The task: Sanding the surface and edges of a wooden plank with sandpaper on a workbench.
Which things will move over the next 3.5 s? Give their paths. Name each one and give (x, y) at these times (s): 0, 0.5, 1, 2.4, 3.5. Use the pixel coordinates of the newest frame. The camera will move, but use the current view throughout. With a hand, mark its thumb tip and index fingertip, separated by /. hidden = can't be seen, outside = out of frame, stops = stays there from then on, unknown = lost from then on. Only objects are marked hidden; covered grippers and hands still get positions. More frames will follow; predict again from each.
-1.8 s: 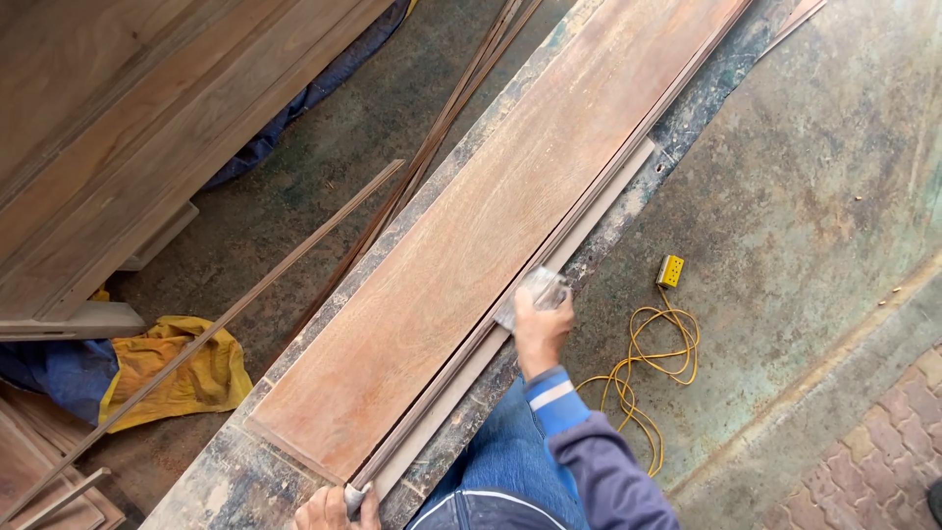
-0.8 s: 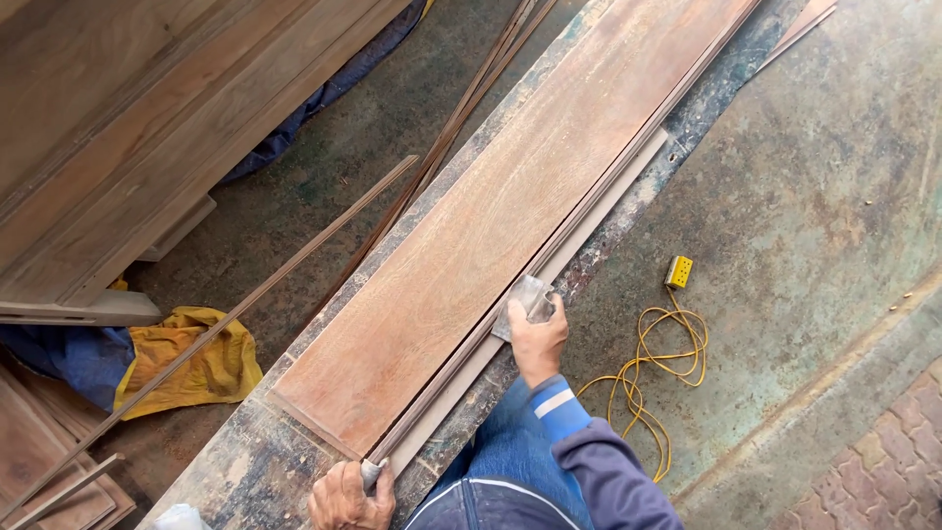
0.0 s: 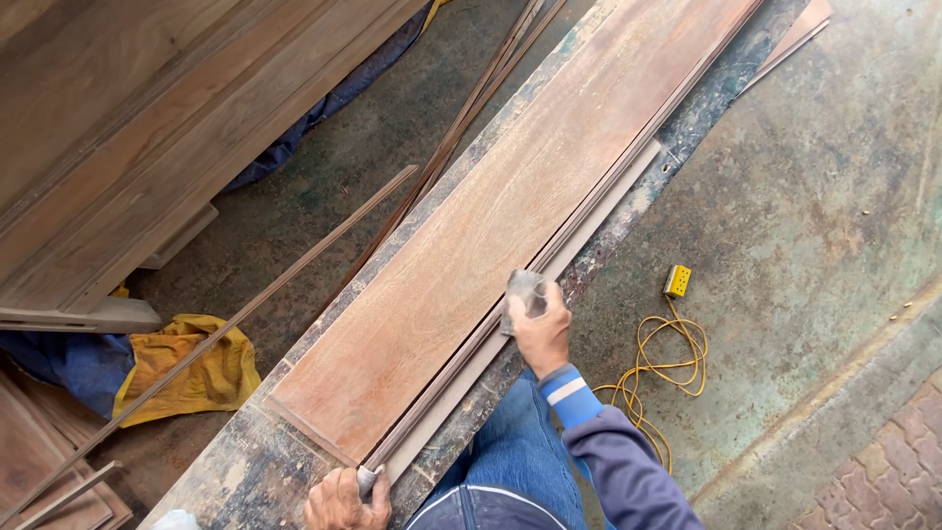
gray folded sandpaper: (523, 299) (523, 310) (509, 319) (552, 291) (558, 263)
right hand: (508, 306)/(517, 300) (511, 305)/(524, 301) (497, 318)/(519, 312) (547, 286)/(558, 279) (549, 260)/(575, 258)

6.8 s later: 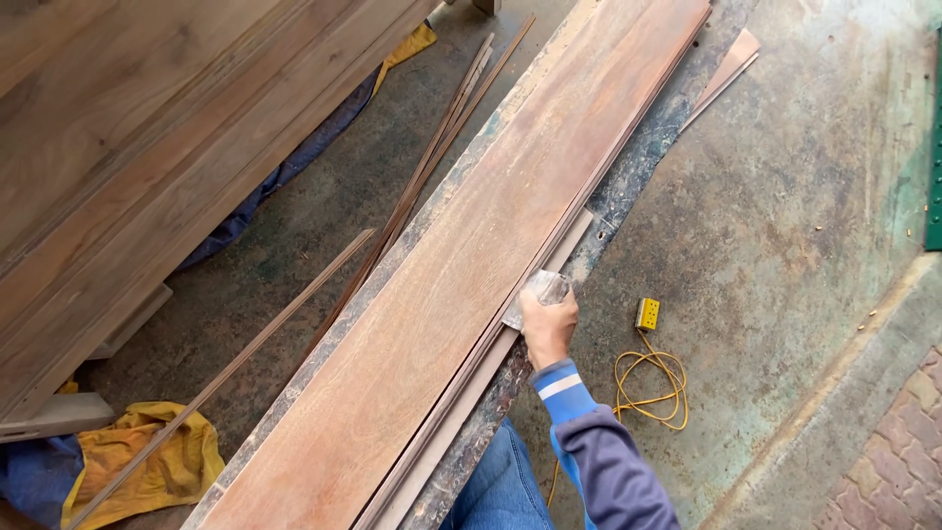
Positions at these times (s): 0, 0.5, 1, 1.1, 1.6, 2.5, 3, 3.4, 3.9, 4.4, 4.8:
gray folded sandpaper: (537, 296) (542, 287) (518, 330) (499, 348) (520, 343) (507, 349) (499, 357) (510, 342) (495, 365) (520, 355) (493, 371)
right hand: (531, 283)/(554, 277) (532, 282)/(555, 274) (502, 334)/(520, 323) (487, 347)/(507, 336) (502, 341)/(518, 332) (488, 347)/(504, 335) (488, 349)/(507, 336) (490, 344)/(507, 330) (487, 355)/(502, 344) (502, 352)/(518, 342) (484, 365)/(504, 349)

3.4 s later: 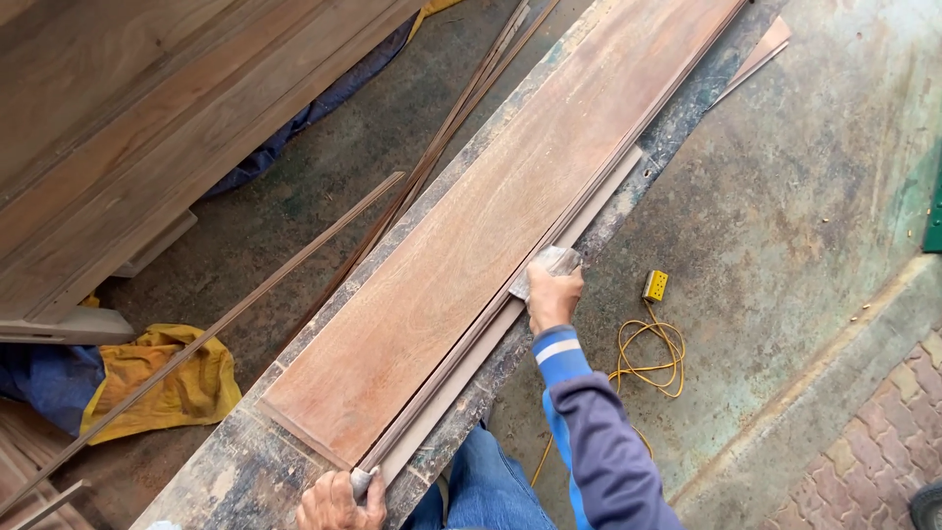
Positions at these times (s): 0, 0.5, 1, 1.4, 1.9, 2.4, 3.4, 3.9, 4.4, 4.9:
gray folded sandpaper: (545, 271) (529, 292) (554, 283) (526, 297) (537, 278) (516, 322) (551, 310) (540, 273) (597, 239) (618, 217)
left hand: (376, 471)/(349, 475) (376, 472)/(348, 474) (375, 479)/(345, 478) (369, 476)/(341, 476) (368, 476)/(340, 479) (373, 469)/(343, 474) (366, 449)/(345, 448) unknown
right hand: (527, 270)/(541, 262) (523, 281)/(536, 274) (537, 279)/(551, 273) (518, 290)/(536, 279) (531, 272)/(550, 263) (503, 318)/(521, 307) (547, 306)/(556, 301) (546, 276)/(555, 260) (590, 236)/(591, 236) (612, 210)/(613, 209)

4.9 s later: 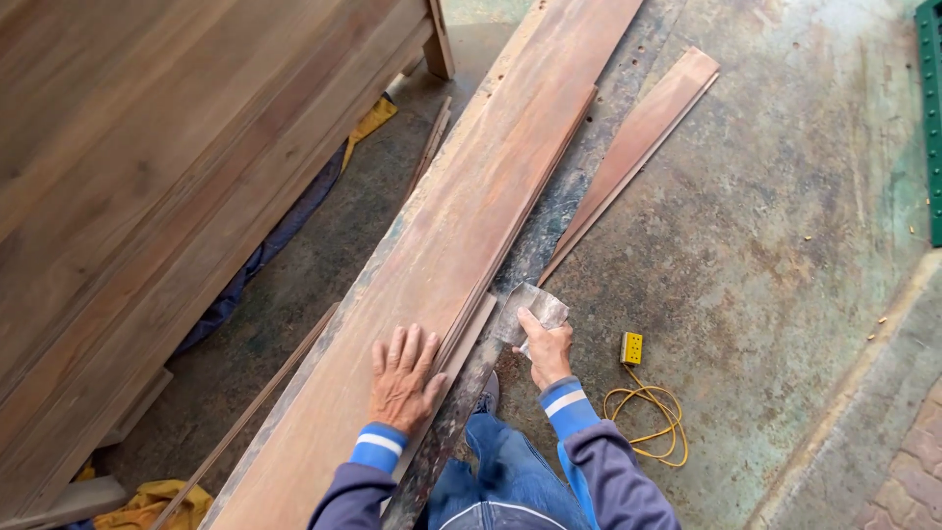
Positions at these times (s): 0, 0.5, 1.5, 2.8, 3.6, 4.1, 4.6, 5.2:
gray folded sandpaper: (530, 315) (510, 271) (517, 262) (488, 288) (520, 254) (504, 272) (505, 292) (508, 312)
left hand: (444, 379)/(434, 339) (447, 372)/(443, 332) (448, 372)/(444, 331) (451, 361)/(446, 321) (452, 366)/(447, 324) (447, 370)/(442, 327) (444, 371)/(437, 328) (440, 374)/(434, 332)
right hand: (521, 311)/(525, 306) (503, 268)/(512, 263) (514, 252)/(524, 249) (490, 283)/(503, 277) (526, 232)/(547, 221) (497, 330)/(507, 254) (525, 303)/(513, 289) (506, 332)/(510, 333)

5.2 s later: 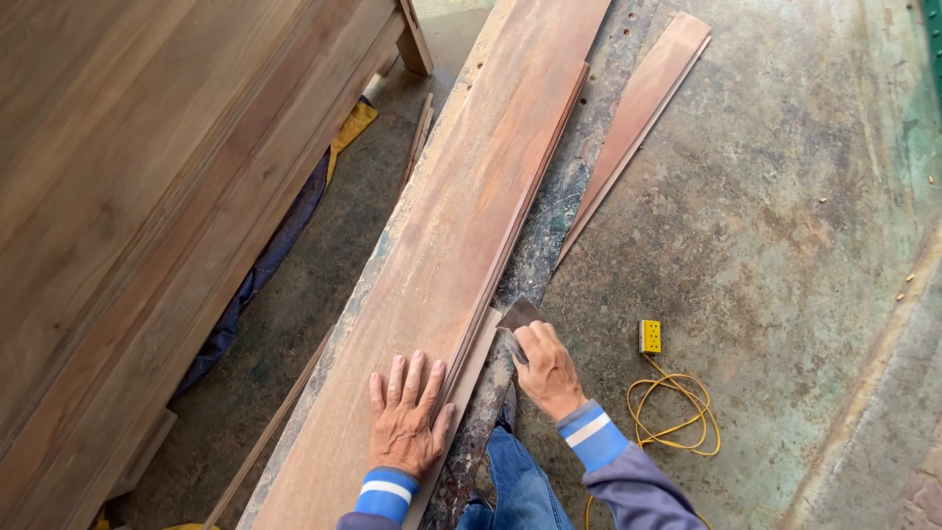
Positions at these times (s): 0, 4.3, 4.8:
gray folded sandpaper: (517, 325) (556, 138) (551, 186)
left hand: (451, 407)/(439, 362) (459, 407)/(441, 376) (474, 379)/(431, 332)
right hand: (517, 348)/(521, 349) (547, 163)/(539, 151) (540, 226)/(530, 199)

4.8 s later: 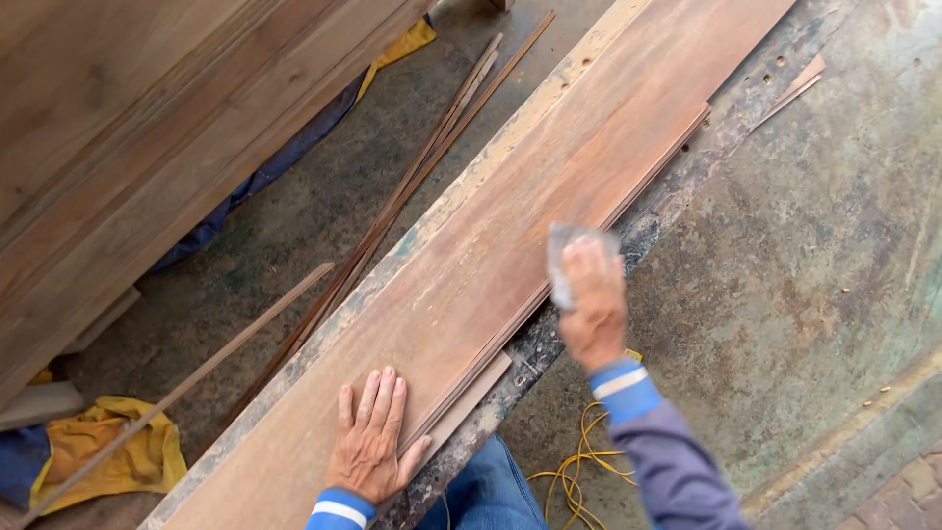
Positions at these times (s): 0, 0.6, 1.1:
gray folded sandpaper: (577, 261) (458, 392) (473, 393)
left hand: (429, 443)/(398, 382) (432, 438)/(416, 385) (439, 448)/(439, 404)
right hand: (551, 299)/(550, 267) (477, 387)/(467, 355) (510, 386)/(472, 377)

